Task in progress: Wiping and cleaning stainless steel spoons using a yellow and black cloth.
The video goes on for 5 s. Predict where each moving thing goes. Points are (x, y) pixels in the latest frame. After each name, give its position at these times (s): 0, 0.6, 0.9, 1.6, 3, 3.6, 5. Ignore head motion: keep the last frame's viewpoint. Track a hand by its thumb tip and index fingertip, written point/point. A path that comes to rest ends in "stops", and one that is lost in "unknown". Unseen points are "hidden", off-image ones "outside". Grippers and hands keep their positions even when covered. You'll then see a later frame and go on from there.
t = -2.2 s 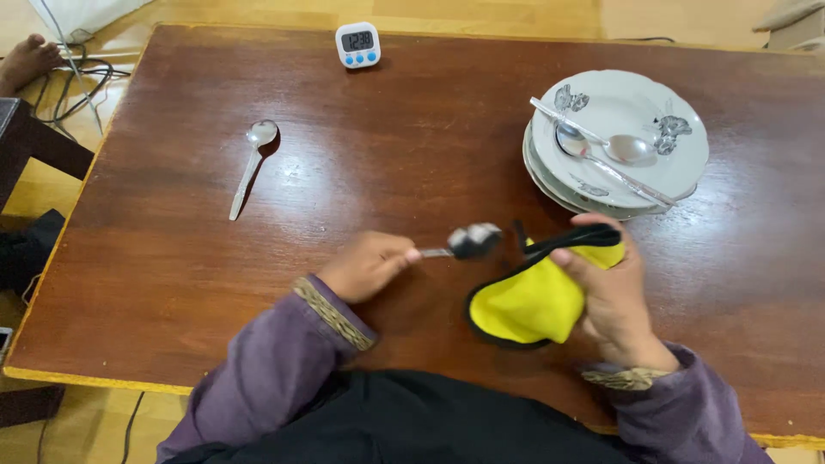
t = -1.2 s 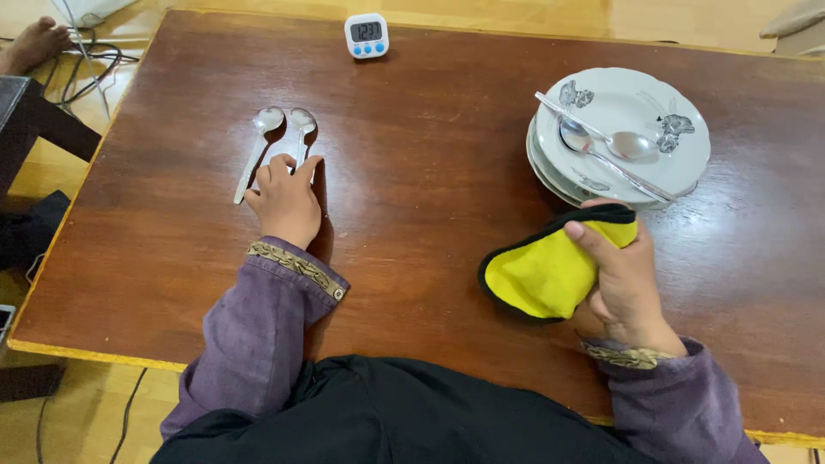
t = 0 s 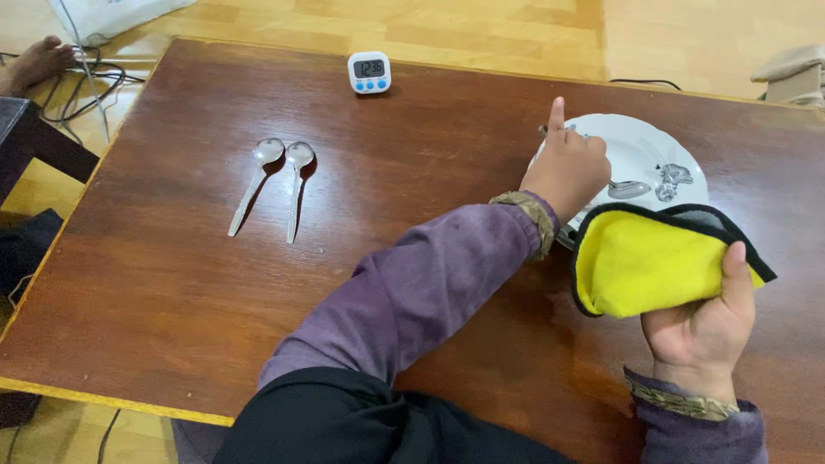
yellow and black cloth: (657, 262) (517, 321) (481, 342) (479, 342) (492, 338) (494, 337) (511, 329)
stainless steel spoon: (596, 173) (458, 290) (475, 319) (476, 335) (456, 344) (452, 348) (453, 350)
left hand: (579, 166)/(575, 169) (452, 305)/(454, 295) (457, 337)/(460, 317) (458, 324)/(450, 322) (456, 329)/(448, 329) stops
right hand: (746, 247)/(704, 218) (554, 307)/(528, 249) (495, 315)/(507, 260) (481, 321)/(497, 270) (497, 314)/(506, 274) (507, 315)/(514, 276) (527, 299)/(535, 265)

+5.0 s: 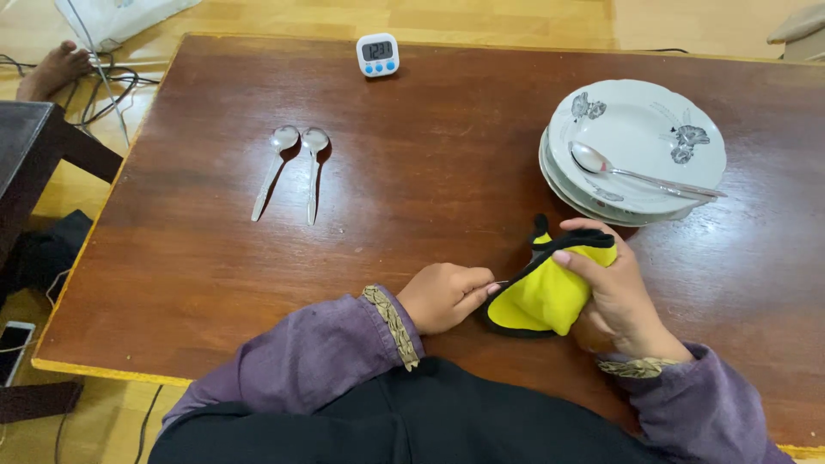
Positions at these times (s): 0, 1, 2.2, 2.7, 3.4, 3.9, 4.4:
yellow and black cloth: (544, 286) (535, 288) (521, 295) stops
right hand: (558, 256)/(563, 224) (543, 268)/(549, 228) (514, 287)/(526, 239) (528, 287)/(537, 233) (522, 284)/(531, 237) (528, 277)/(538, 235) (539, 277)/(544, 231)

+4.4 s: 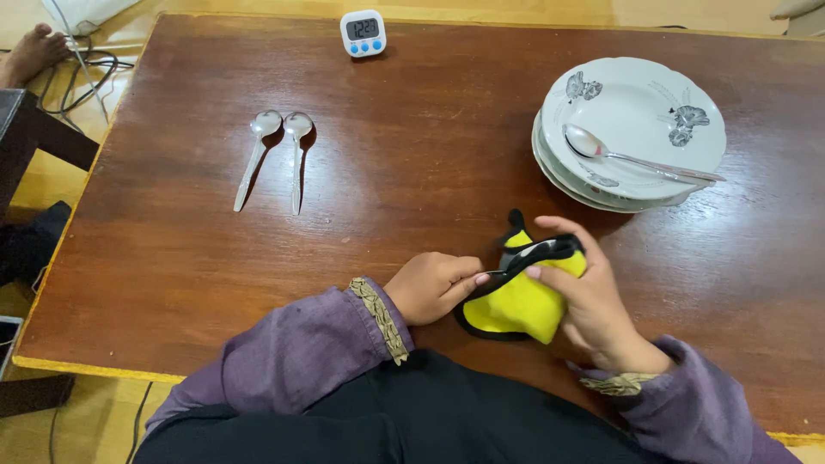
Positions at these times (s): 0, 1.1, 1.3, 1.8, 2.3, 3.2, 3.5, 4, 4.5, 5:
yellow and black cloth: (518, 291) (515, 292) (532, 285) (517, 288) (506, 289) (514, 293) (537, 283) (528, 296) (525, 270) (528, 297)
stainless steel spoon: (500, 271) (497, 258) (498, 264) (496, 262) (496, 262) (493, 270) (497, 276) (500, 292) (497, 295) (492, 271)
left hand: (485, 281)/(472, 285) (481, 267)/(465, 276) (483, 271)/(475, 278) (483, 272)/(476, 279) (482, 273)/(472, 278) (484, 286)/(472, 283) (491, 308)/(470, 290) (491, 335)/(483, 293) (491, 335)/(480, 297) (470, 279)/(465, 270)
right hand: (532, 271)/(538, 223) (525, 280)/(533, 227) (550, 271)/(559, 210) (535, 269)/(543, 216) (510, 271)/(524, 226) (508, 277)/(523, 225) (535, 264)/(549, 212) (528, 307)/(515, 267) (507, 313)/(499, 273) (535, 285)/(542, 252)

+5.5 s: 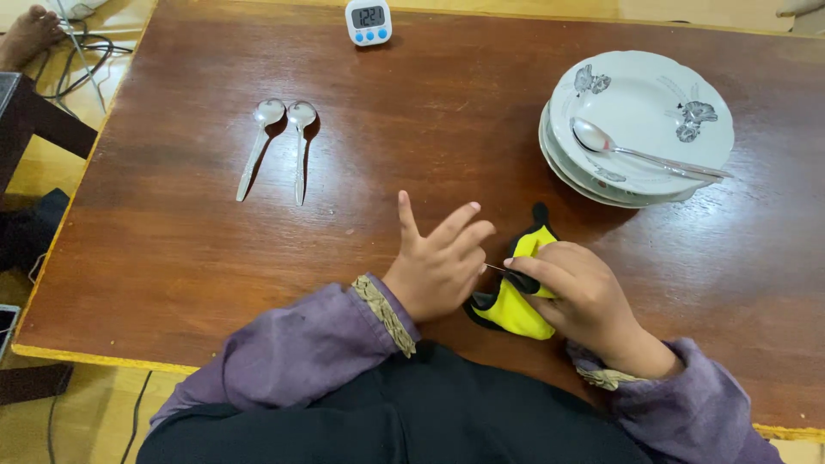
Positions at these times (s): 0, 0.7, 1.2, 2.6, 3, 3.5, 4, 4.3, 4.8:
stainless steel spoon: (498, 268) (488, 270) (488, 268) (487, 260) (487, 258) (492, 254) stops
left hand: (482, 260)/(471, 255) (489, 277)/(454, 259) (487, 273)/(451, 262) (464, 256)/(432, 254) (459, 252)/(439, 251) (465, 248)/(451, 245) (473, 248)/(453, 245) (475, 253)/(456, 250) (476, 259)/(459, 251)
right hand: (522, 287)/(512, 263) (511, 295)/(508, 260) (515, 292)/(513, 259) (517, 284)/(522, 248) (533, 276)/(539, 234) (531, 275)/(538, 237) stops

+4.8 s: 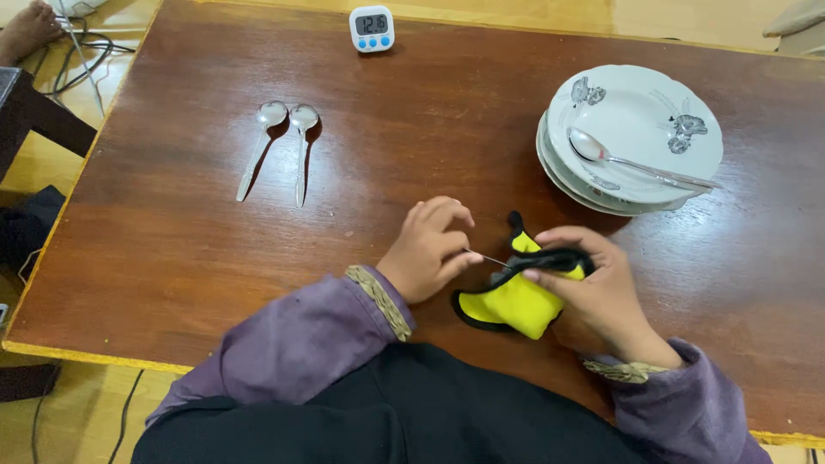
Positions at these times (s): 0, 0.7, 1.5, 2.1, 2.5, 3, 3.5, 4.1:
yellow and black cloth: (518, 291) (510, 291) (525, 293) (509, 291) (521, 285) (471, 254) (459, 247) (470, 243)
stainless steel spoon: (498, 262) (505, 268) (500, 254) (497, 255) (495, 252) (447, 223) (439, 212) (457, 202)
left hand: (478, 262)/(461, 254) (490, 270)/(466, 263) (474, 252)/(457, 249) (476, 254)/(456, 250) (471, 251)/(450, 248) (453, 229)/(437, 225) (439, 212)/(431, 213) (443, 205)/(430, 209)
right hand: (530, 275)/(542, 241) (515, 280)/(523, 255) (549, 266)/(562, 236) (535, 266)/(551, 227) (550, 248)/(561, 220) (490, 215)/(526, 183) (467, 206)/(500, 167) (482, 200)/(500, 169)

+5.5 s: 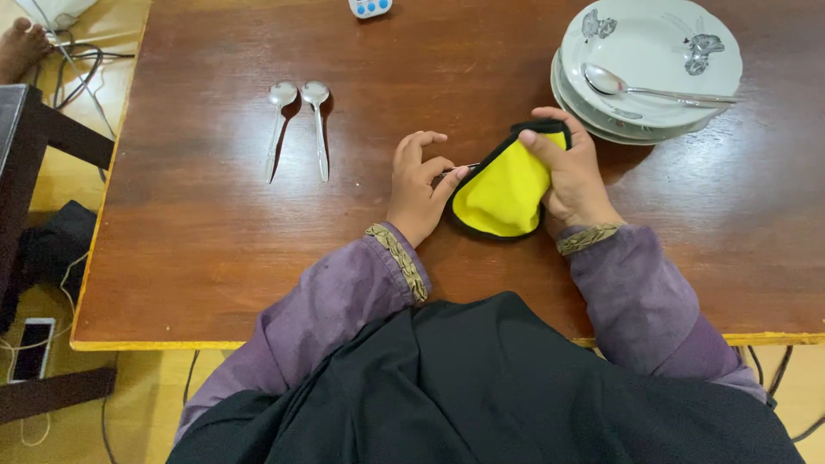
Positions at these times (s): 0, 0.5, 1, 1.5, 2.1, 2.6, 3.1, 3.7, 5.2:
yellow and black cloth: (505, 186) (507, 182) (500, 190) (498, 199) (501, 196) (499, 204) (501, 195) (500, 206) (514, 194)
right hand: (521, 138)/(533, 114) (523, 139)/(531, 119) (514, 150)/(521, 126) (502, 169)/(510, 132) (510, 165)/(526, 133) (499, 177)/(514, 151) (517, 162)/(535, 137) (503, 178)/(519, 149) (523, 162)/(539, 134)

